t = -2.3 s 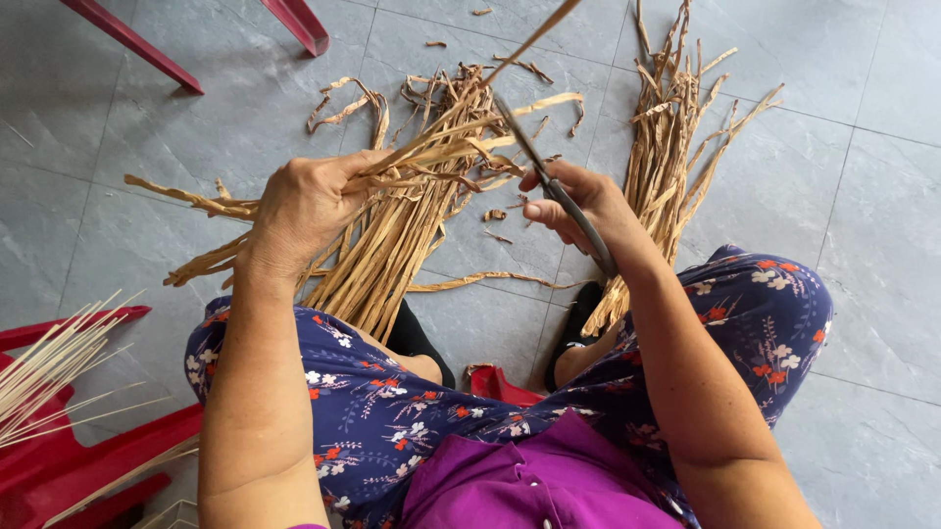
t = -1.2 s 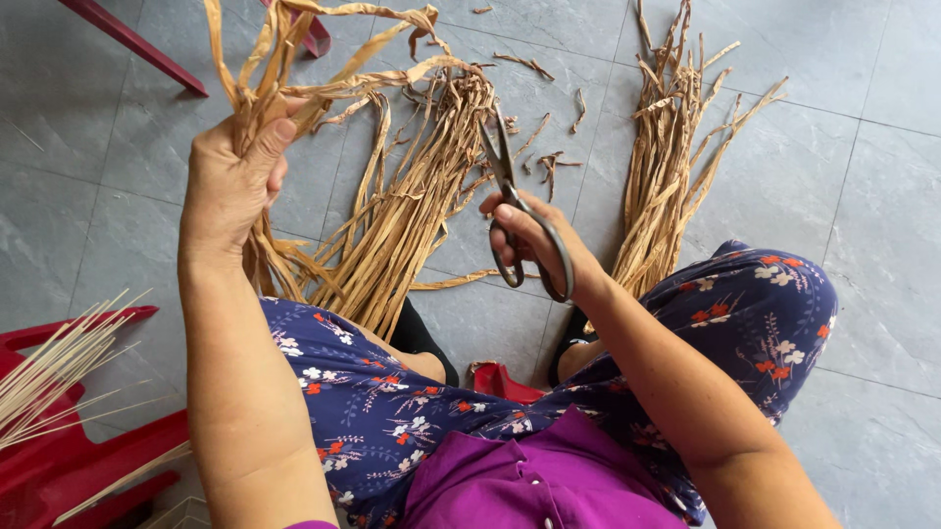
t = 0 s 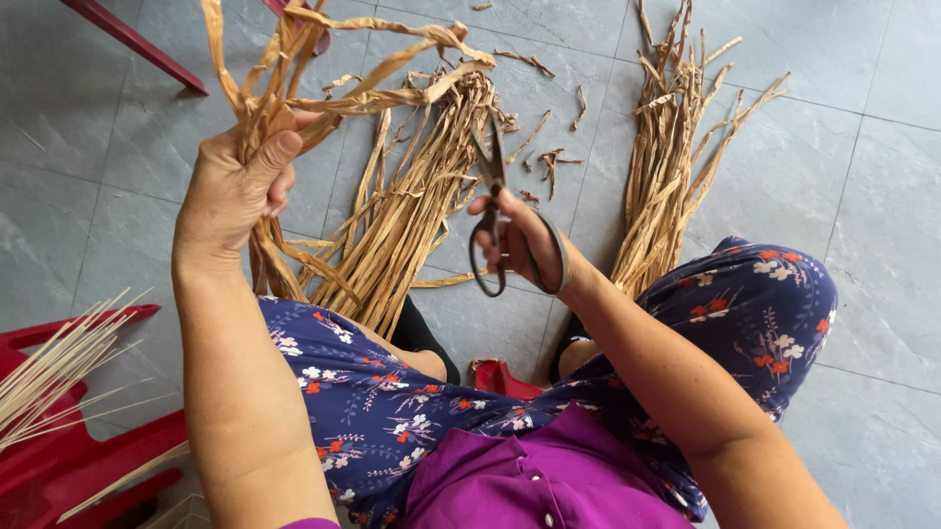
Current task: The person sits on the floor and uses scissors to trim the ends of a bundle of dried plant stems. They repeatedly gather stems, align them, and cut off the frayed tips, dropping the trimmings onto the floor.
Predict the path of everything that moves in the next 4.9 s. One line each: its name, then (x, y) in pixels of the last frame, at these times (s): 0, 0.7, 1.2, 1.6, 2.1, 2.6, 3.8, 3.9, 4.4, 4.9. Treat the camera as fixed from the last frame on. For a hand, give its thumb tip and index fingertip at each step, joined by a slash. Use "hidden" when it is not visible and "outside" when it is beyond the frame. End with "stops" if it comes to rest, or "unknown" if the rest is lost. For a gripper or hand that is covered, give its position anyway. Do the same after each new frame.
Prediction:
black metal scissors: (500, 198) (529, 159) (537, 156) (545, 147) (545, 151) (503, 180) (910, 116) (907, 109) (843, 86) (779, 84)
bundle of dried stems: (268, 129) (305, 147) (290, 141) (288, 149) (278, 128) (445, 114) (692, 158) (698, 152) (715, 158) hidden
left hand: (297, 135)/(314, 126) (341, 161)/(355, 152) (333, 140)/(347, 142) (326, 151)/(340, 153) (308, 117)/(330, 137) (431, 73)/(458, 66) (646, 259)/(617, 229) (649, 271)/(620, 238) (599, 260)/(590, 236) (371, 204)/(365, 193)
right hand: (509, 190)/(476, 210) (549, 146)/(505, 162) (547, 149)/(516, 160) (545, 146)/(519, 154) (512, 167)/(515, 151) (462, 195)/(485, 160) outside outside/(930, 32) (882, 6)/(838, 23) unknown

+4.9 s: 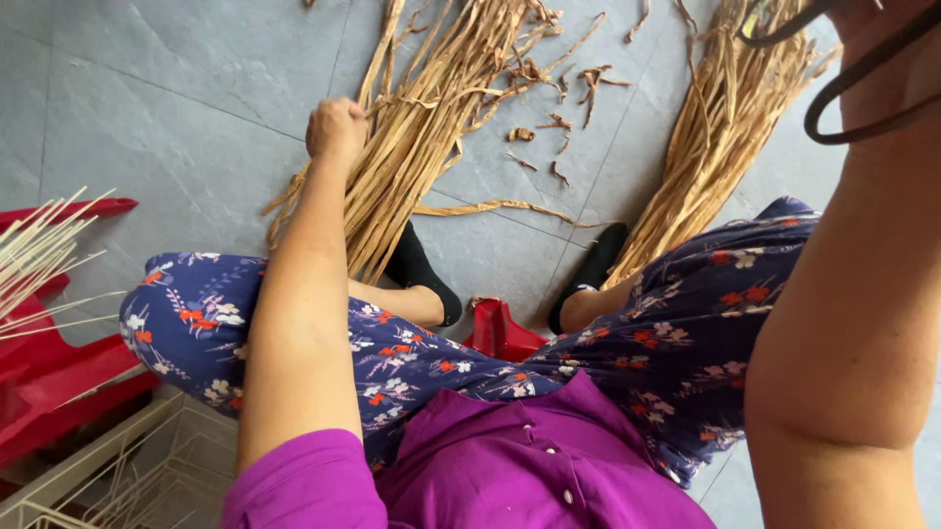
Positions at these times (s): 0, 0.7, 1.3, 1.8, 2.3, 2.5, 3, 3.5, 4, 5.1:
black metal scissors: (910, 51) (821, 31) (852, 9) (862, 12) (868, 13) (856, 13) (850, 7) (802, 21) (504, 156) (665, 38)
bundle of dried stems: hidden (414, 122) (380, 86) (363, 69) (352, 35) (324, 49) (417, 36) (424, 58) (417, 72) outside
left hand: (366, 126)/(360, 111) (401, 186)/(384, 153) (375, 127)/(364, 122) (374, 89)/(372, 83) (365, 58)/(363, 58) (328, 7)/outside (453, 87)/(455, 86) (457, 61)/(462, 74) (416, 19)/(439, 34) (429, 111)/(414, 103)

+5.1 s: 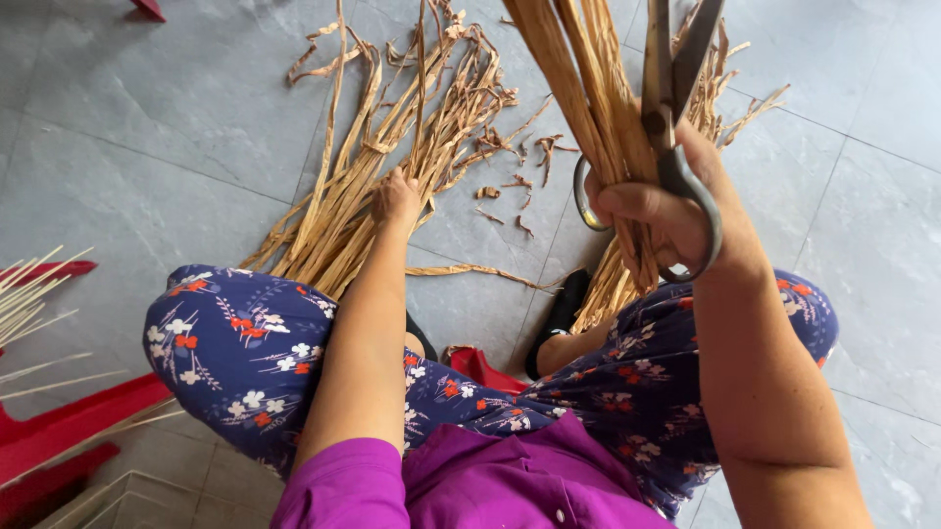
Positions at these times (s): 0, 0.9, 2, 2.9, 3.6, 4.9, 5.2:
black metal scissors: (666, 140) (615, 126) (575, 145) (665, 126) (537, 186) (505, 179) (487, 200)
bundle of dried stems: (606, 110) (574, 110) (474, 136) (401, 92) (325, 76) (376, 90) (374, 96)
left hand: (415, 180)/(399, 172) (328, 36)/(328, 16) (451, 75)/(467, 76) (347, 54)/(373, 63) (256, 47)/(285, 45) (448, 105)/(454, 98) (410, 84)/(408, 78)
right hand: (604, 202)/(607, 146) (554, 159)/(566, 109) (572, 164)/(529, 168) (591, 145)/(628, 96) (505, 194)/(508, 171) (481, 217)/(519, 154) (480, 227)/(498, 191)

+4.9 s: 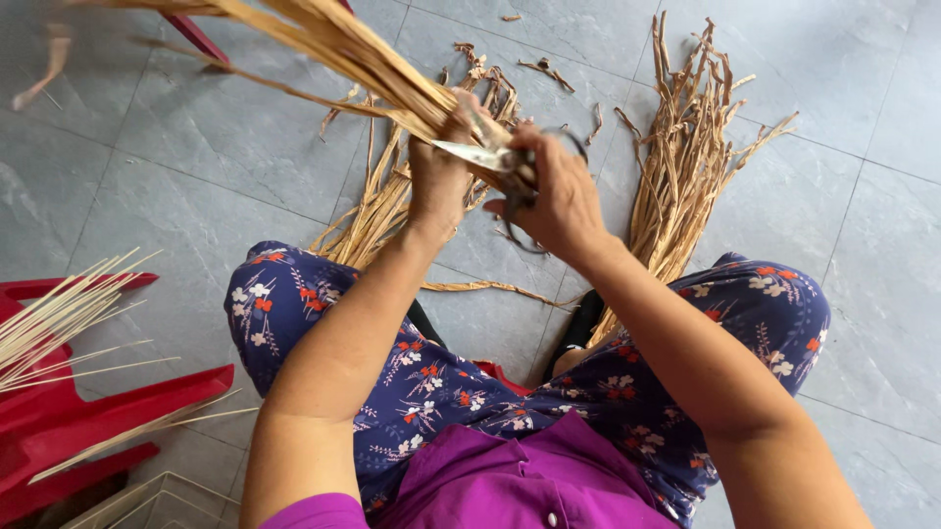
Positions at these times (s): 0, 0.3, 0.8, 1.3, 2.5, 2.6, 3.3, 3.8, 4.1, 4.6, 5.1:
black metal scissors: (512, 165) (498, 191) (489, 295) (530, 198) (630, 116) (621, 114) (618, 123) (613, 125) (630, 128) (613, 125) (607, 145)
bundle of dried stems: (404, 91) (403, 99) (342, 120) (317, 112) (379, 142) (400, 147) (357, 140) (363, 141) (349, 136) (406, 149) (404, 146)
left hand: (463, 102)/(469, 101) (432, 88)/(431, 85) (284, 25)/(315, 14) (325, 49)/(349, 41) (427, 156)/(435, 150) (435, 167)/(444, 157) (402, 139)/(410, 137) (408, 148)/(414, 142) (398, 137)/(404, 133) (439, 164)/(444, 155) (424, 153)/(420, 141)
right hand: (492, 201)/(523, 141) (493, 216)/(508, 182) (494, 314)/(490, 284) (522, 231)/(540, 200) (584, 153)/(624, 102) (583, 150)/(625, 99) (580, 155)/(607, 120) (578, 154)/(612, 132) (593, 159)/(605, 138) (584, 142)/(585, 142) (572, 174)/(589, 151)

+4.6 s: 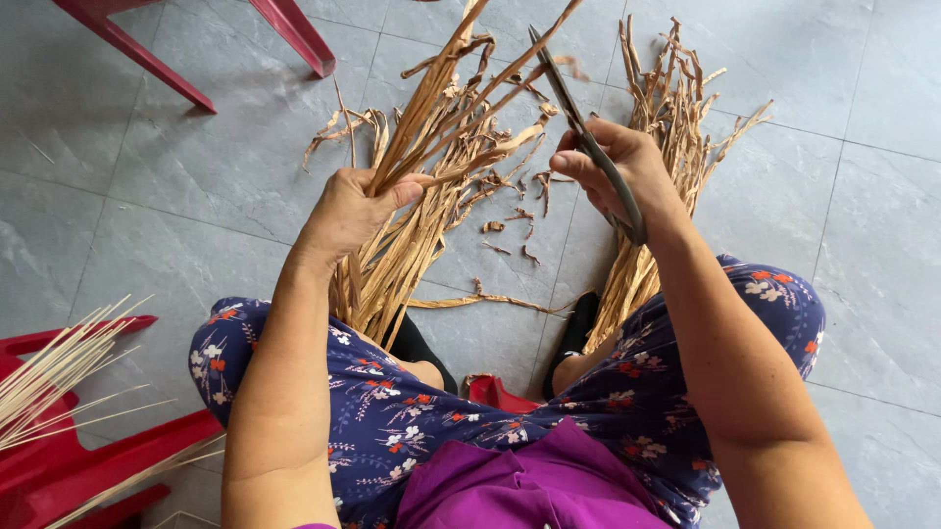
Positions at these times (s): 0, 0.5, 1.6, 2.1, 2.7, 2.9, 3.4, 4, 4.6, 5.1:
black metal scissors: (584, 138) (580, 158) (584, 142) (586, 139) (623, 122) (636, 116) (604, 147) (598, 149) (598, 145) (599, 116)
bundle of dried stems: (385, 176) (384, 173) (389, 181) (363, 166) (368, 176) (362, 176) (398, 213) (393, 238) (393, 242) (343, 183)
left hand: (418, 189)/(424, 179) (404, 178)/(400, 166) (408, 180)/(406, 159) (377, 162)/(376, 145) (382, 178)/(382, 150) (379, 173)/(376, 148) (399, 215)/(412, 188) (403, 272)/(419, 258) (407, 277)/(418, 271) (376, 183)/(385, 182)
right hand: (555, 158)/(559, 156) (547, 189)/(565, 164) (554, 162)/(560, 154) (552, 164)/(560, 162) (581, 138)/(606, 120) (598, 131)/(605, 127) (623, 175)/(570, 168) (647, 175)/(561, 176) (643, 172)/(566, 178) (574, 136)/(559, 130)

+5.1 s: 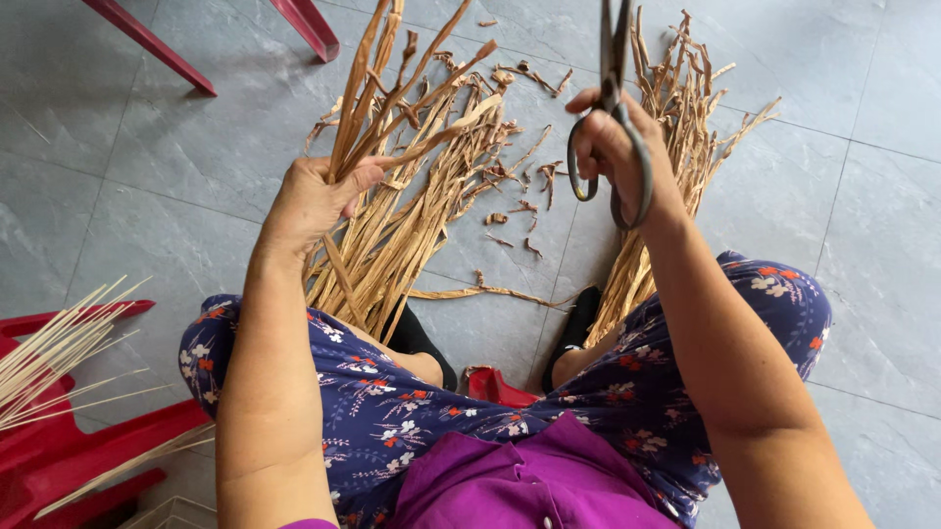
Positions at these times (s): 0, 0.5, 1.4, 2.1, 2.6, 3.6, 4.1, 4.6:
black metal scissors: (610, 106) (529, 155) (504, 168) (548, 152) (793, 132) outside hidden hidden
bundle of dried stems: (346, 169) (359, 161) (371, 152) (532, 160) (656, 163) (676, 211) (689, 194) hidden
bundle of dried stems: hidden hidden hidden hidden hidden (389, 204) (389, 204) (386, 222)
left hand: (380, 170)/(388, 169) (397, 165)/(402, 159) (386, 93)/(404, 101) (457, 119)/(457, 70) (662, 211)/(662, 202) (661, 318)/(624, 261) (534, 233)/(526, 211) (390, 256)/(359, 232)
right hand: (584, 126)/(568, 119) (506, 160)/(505, 178) (474, 204)/(480, 161) (505, 157)/(509, 142) (850, 71)/(833, 103) outside unknown

